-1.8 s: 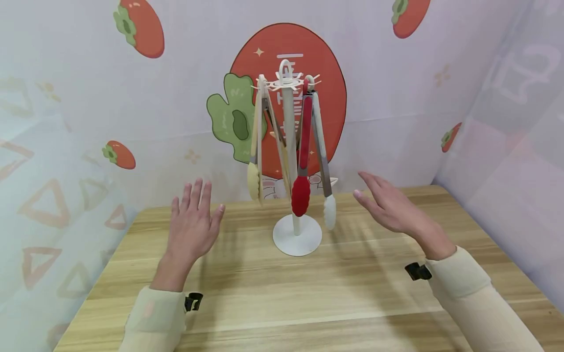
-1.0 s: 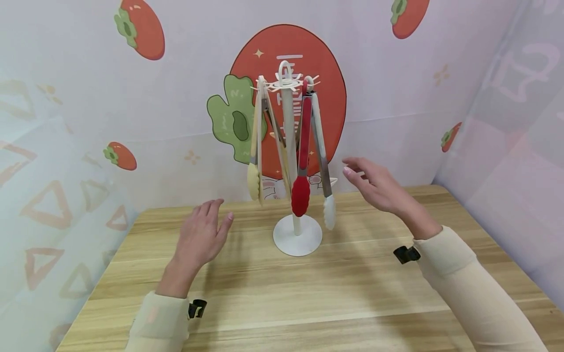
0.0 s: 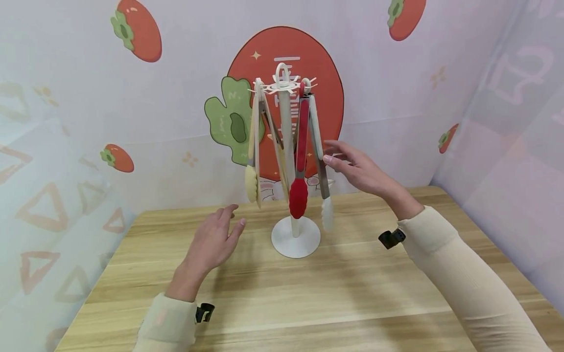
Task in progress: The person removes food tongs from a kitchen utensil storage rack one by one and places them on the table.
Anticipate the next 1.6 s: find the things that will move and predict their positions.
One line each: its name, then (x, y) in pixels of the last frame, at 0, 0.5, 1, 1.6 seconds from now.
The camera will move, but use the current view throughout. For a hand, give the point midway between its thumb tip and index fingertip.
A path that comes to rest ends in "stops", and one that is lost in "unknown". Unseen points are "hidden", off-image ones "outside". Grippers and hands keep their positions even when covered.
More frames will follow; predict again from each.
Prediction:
right hand: (320, 151) (307, 141) (302, 135) (303, 127)

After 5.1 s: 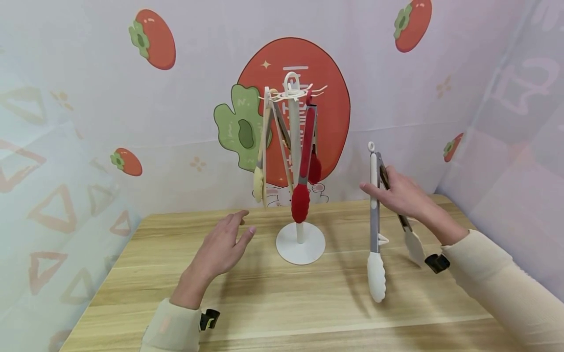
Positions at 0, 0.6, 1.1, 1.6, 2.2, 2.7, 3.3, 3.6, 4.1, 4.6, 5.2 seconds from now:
white-tipped steel tongs: (380, 215) (392, 229) (399, 244) (400, 250) (400, 255) (397, 258) (396, 261) (396, 262) stops
right hand: (370, 185) (380, 197) (386, 213) (386, 222) (387, 228) (387, 233) (385, 236) (386, 237) (385, 240) stops

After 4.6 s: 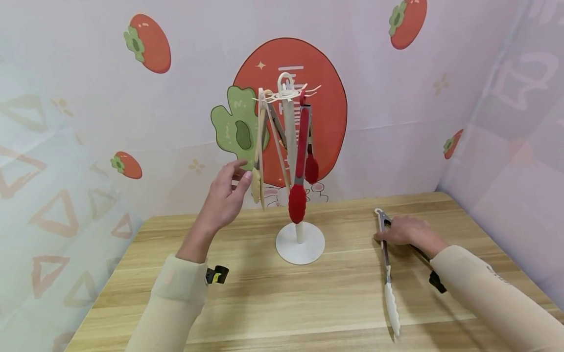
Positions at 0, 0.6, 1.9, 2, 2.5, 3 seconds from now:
left hand: (244, 167) (244, 158) (252, 137) (252, 135) (257, 130) (259, 119)
right hand: (384, 240) (383, 241) (381, 233) (380, 231) (376, 230) (366, 234)

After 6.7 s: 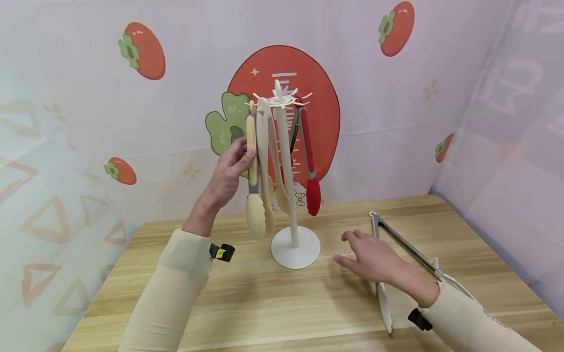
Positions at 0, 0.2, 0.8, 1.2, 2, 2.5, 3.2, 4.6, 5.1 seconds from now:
yellow silicone tongs: (252, 170) (253, 169) (245, 165) (236, 173) (225, 195) (218, 211) (206, 231) (193, 259) (192, 262)
left hand: (252, 145) (251, 143) (240, 137) (231, 146) (221, 173) (216, 187) (202, 207) (187, 239) (187, 245)
right hand: (335, 251) (334, 247) (331, 236) (331, 231) (332, 211) (331, 199) (326, 189) (316, 176) (312, 170)

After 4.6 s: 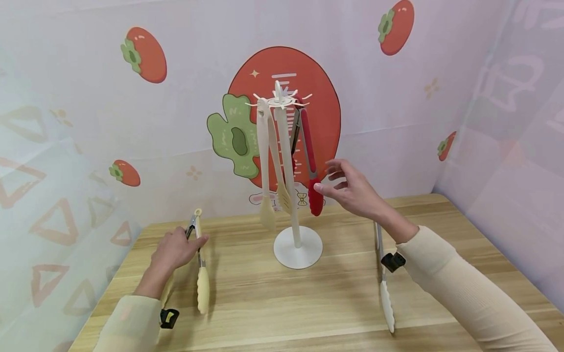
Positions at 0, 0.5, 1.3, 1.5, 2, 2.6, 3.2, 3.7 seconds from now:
yellow silicone tongs: (196, 259) (196, 262) (195, 270) (194, 270) (196, 272) stops
left hand: (191, 240) (190, 246) (190, 252) (189, 250) (189, 251) (189, 252) stops
right hand: (317, 176) (313, 170) (304, 161) (303, 157) (298, 146) (295, 139) (290, 136) (288, 135)

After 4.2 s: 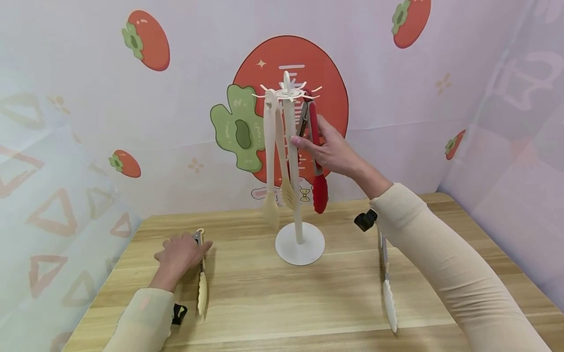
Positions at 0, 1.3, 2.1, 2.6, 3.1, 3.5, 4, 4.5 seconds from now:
red silicone tongs: (316, 154) (316, 158) (315, 162) (314, 162) (317, 160) (324, 157) (338, 167) (345, 182)
left hand: (194, 245) (218, 223) (232, 210) (234, 207) (236, 204) (235, 203) (233, 196) (236, 183)
right hand: (293, 130) (297, 137) (301, 143) (302, 143) (306, 140) (314, 137) (328, 146) (338, 162)

